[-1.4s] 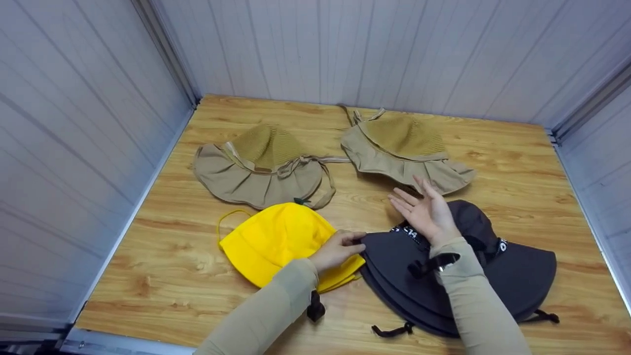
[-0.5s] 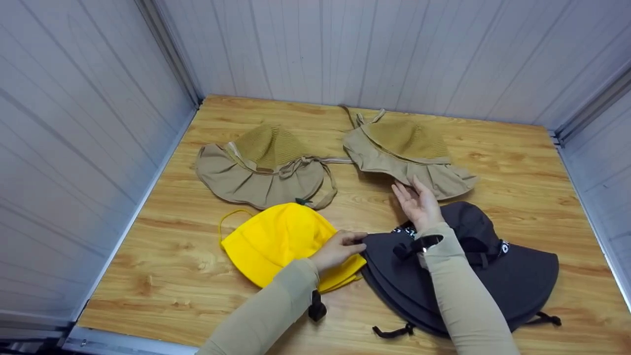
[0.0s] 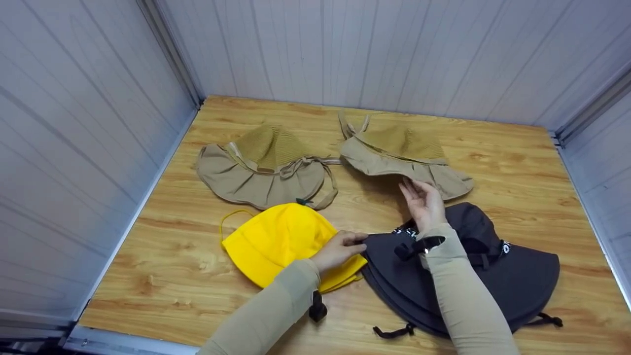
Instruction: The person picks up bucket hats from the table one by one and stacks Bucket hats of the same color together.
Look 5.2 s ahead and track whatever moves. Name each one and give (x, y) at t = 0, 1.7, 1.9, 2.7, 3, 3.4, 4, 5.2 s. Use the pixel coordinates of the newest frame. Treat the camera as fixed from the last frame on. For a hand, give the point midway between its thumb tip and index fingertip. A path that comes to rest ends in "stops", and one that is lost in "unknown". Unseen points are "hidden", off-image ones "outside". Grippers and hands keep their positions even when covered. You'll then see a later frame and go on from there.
khaki ruffled bucket hat with knit crown: (402, 158) (373, 169) (377, 173) (370, 183) stops
left hand: (366, 240) (327, 165) (325, 169) (303, 175) (293, 172) (263, 169) unknown

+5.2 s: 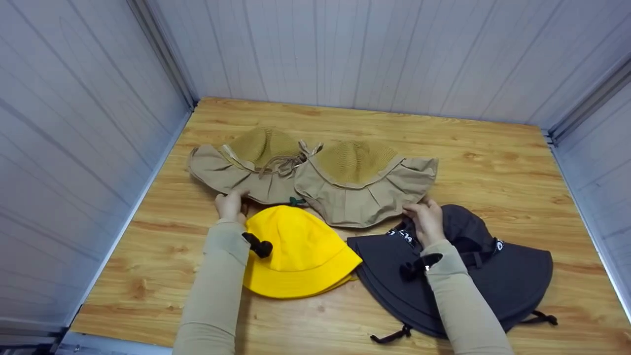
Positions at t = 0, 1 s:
left hand: (233, 187) (213, 186)

